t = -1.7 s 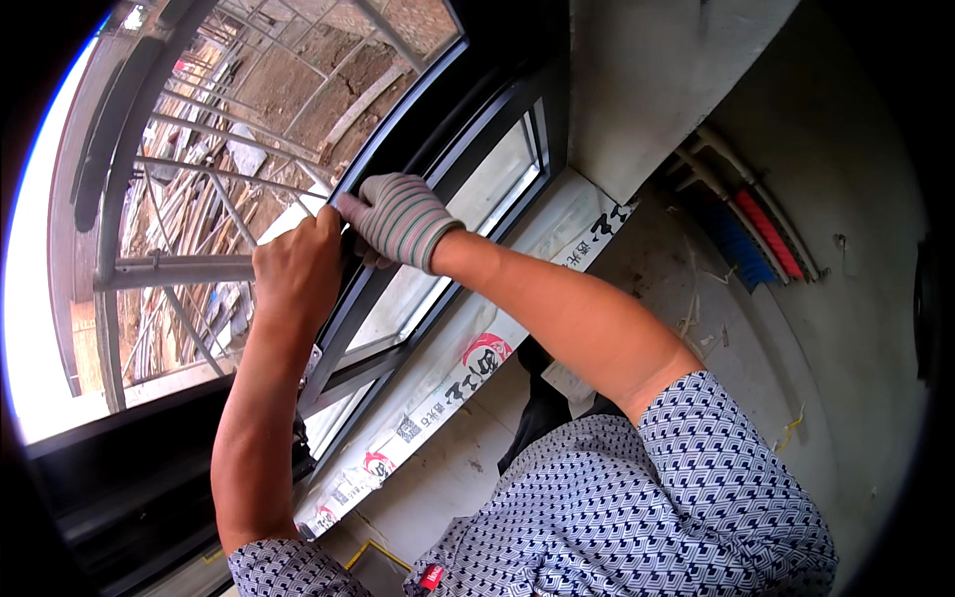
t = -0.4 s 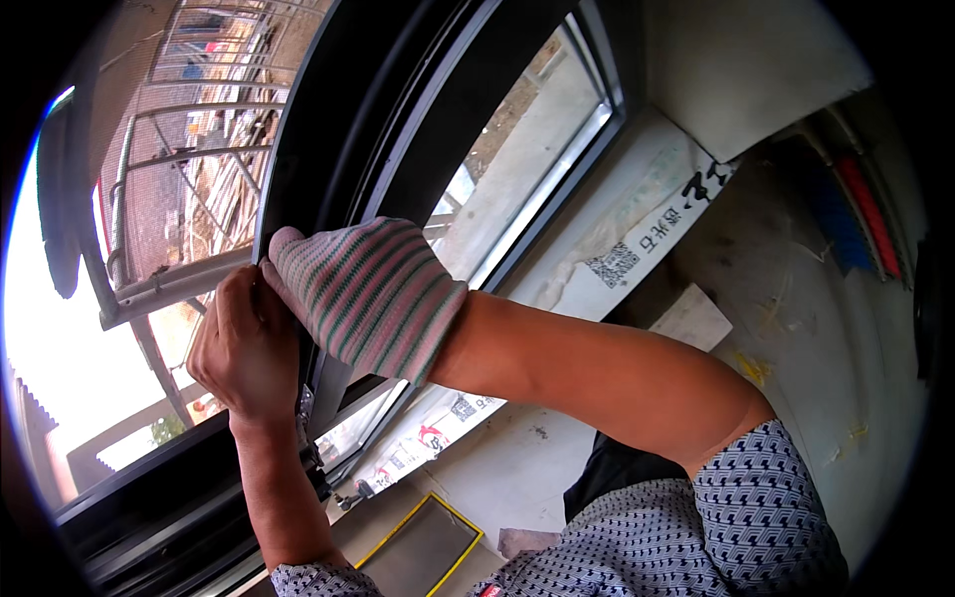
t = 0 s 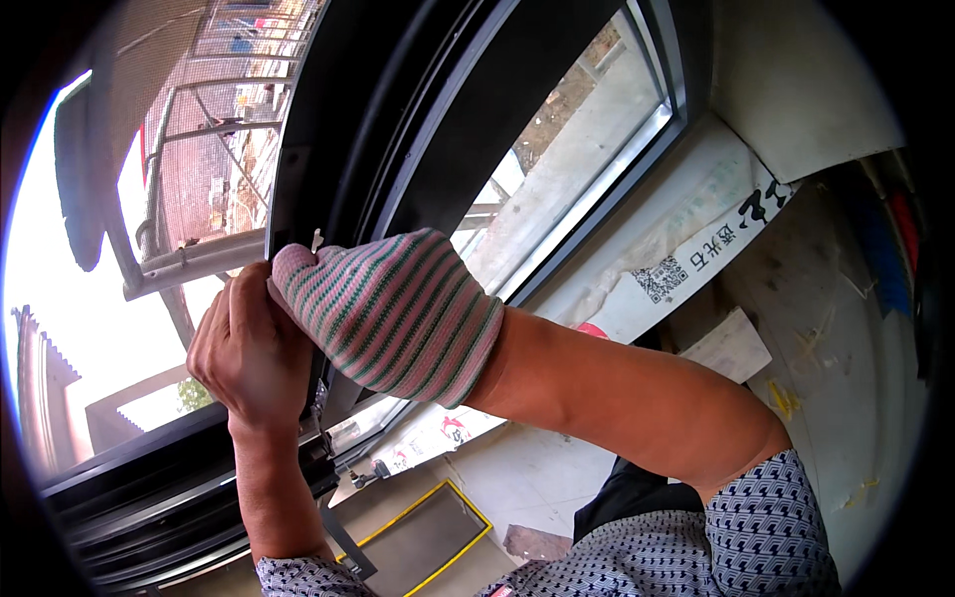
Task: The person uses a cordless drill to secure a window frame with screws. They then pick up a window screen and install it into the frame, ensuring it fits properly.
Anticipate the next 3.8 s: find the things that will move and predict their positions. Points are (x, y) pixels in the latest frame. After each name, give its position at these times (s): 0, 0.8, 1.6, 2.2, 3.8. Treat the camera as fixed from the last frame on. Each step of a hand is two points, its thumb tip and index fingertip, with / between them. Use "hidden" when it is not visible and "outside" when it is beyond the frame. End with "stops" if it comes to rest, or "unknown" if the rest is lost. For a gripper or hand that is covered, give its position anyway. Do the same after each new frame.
black-framed mesh window screen: (157, 209) (176, 200) (142, 141) (76, 295) hidden
left hand: (288, 278)/(272, 272) (307, 246)/(302, 265) (122, 293)/(110, 293) unknown
right hand: (301, 296)/(321, 284) (321, 246)/(353, 239) (347, 144)/(372, 176) (346, 170)/(370, 174) (384, 154)/(395, 163)

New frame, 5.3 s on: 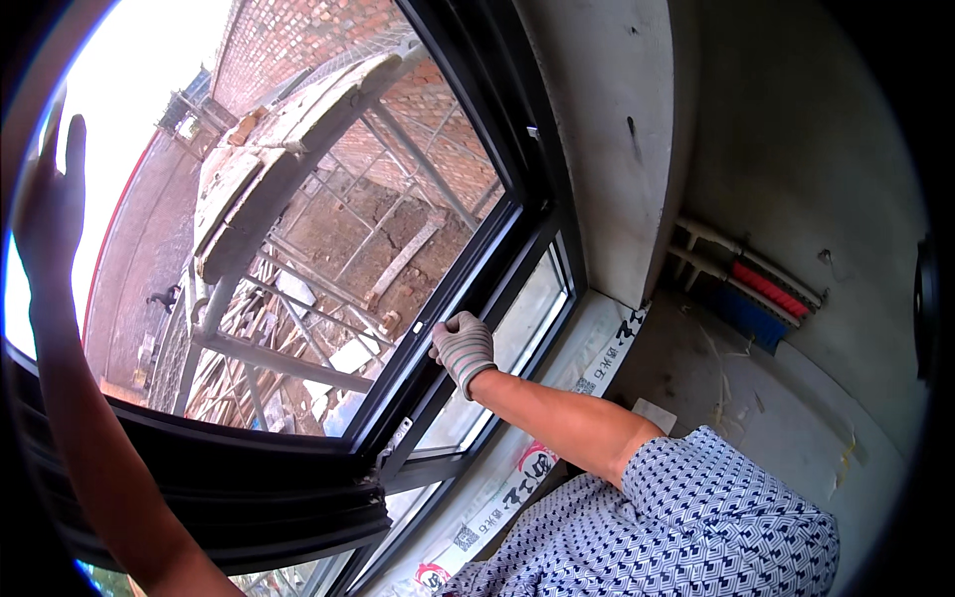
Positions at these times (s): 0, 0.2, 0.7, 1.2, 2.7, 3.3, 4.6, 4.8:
black-framed mesh window screen: (261, 194) (256, 203) (265, 207) (279, 249) (374, 335) (371, 300) (372, 279) (357, 293)
right hand: (436, 323)/(441, 330) (433, 314)/(436, 323) (427, 306)/(430, 314) (427, 305)/(432, 312) (430, 292)/(433, 293) (416, 304)/(419, 318) (416, 312)/(426, 321) (433, 313)/(437, 312)

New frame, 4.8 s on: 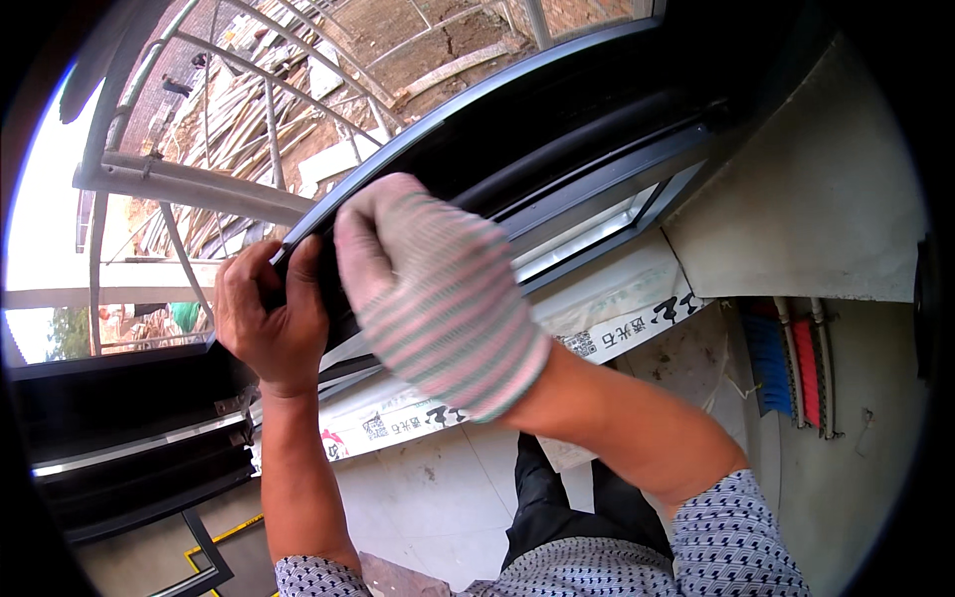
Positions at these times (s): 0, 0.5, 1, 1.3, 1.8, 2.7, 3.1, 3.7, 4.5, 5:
black-framed mesh window screen: (246, 127) (258, 103) (311, 66) (295, 53) (286, 49) (245, 132) (192, 187) (146, 250) (71, 364) (71, 364)
left hand: (304, 244)/(274, 245) (299, 242)/(275, 244) (309, 229)/(293, 220) (302, 228)/(296, 219) (291, 232)/(291, 236) (381, 262)/(354, 231) (417, 242)/(386, 202) (429, 243)/(388, 198) (443, 453)/(434, 438) (230, 501)/(235, 487)
right hand: (355, 220)/(368, 218) (525, 132)/(521, 71) (518, 157)/(514, 86) (507, 176)/(504, 94) (513, 171)/(506, 92) (554, 158)/(518, 92) (568, 152)/(523, 90) (566, 147)/(522, 88) (654, 438)/(666, 425) (610, 375)/(609, 375)

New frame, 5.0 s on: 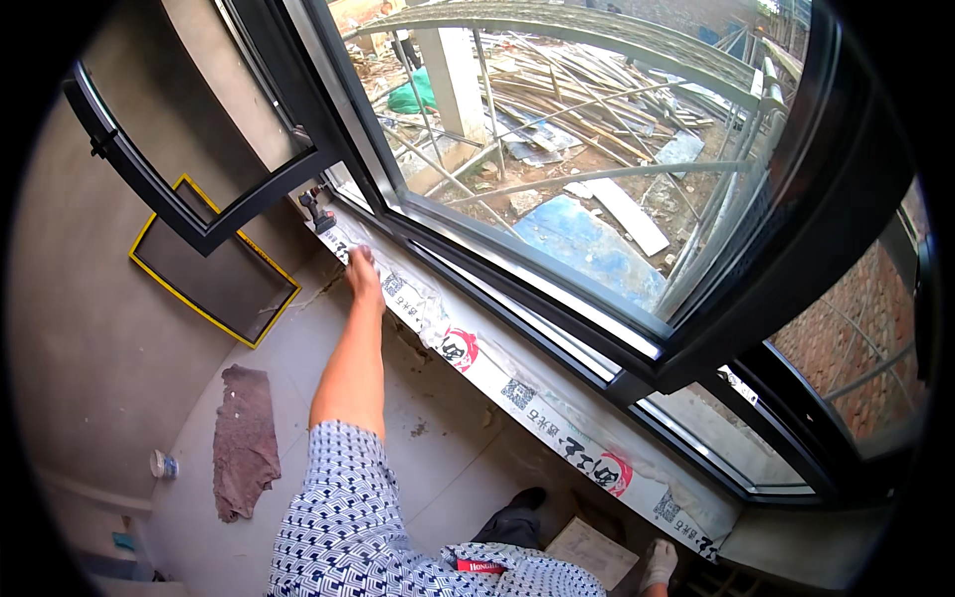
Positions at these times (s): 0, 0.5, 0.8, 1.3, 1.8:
black-framed glass window sash: (552, 142) (567, 122) (569, 124) (530, 111) (368, 210)
left hand: (352, 249)/(366, 248) (339, 170)/(363, 165) (337, 165)/(365, 159) (311, 207)/(333, 196) (236, 357)/(249, 337)
right hand: (656, 542)/(652, 541) (619, 584)/(615, 588) (623, 585)/(617, 590) (633, 556)/(626, 561) (622, 569)/(616, 571)

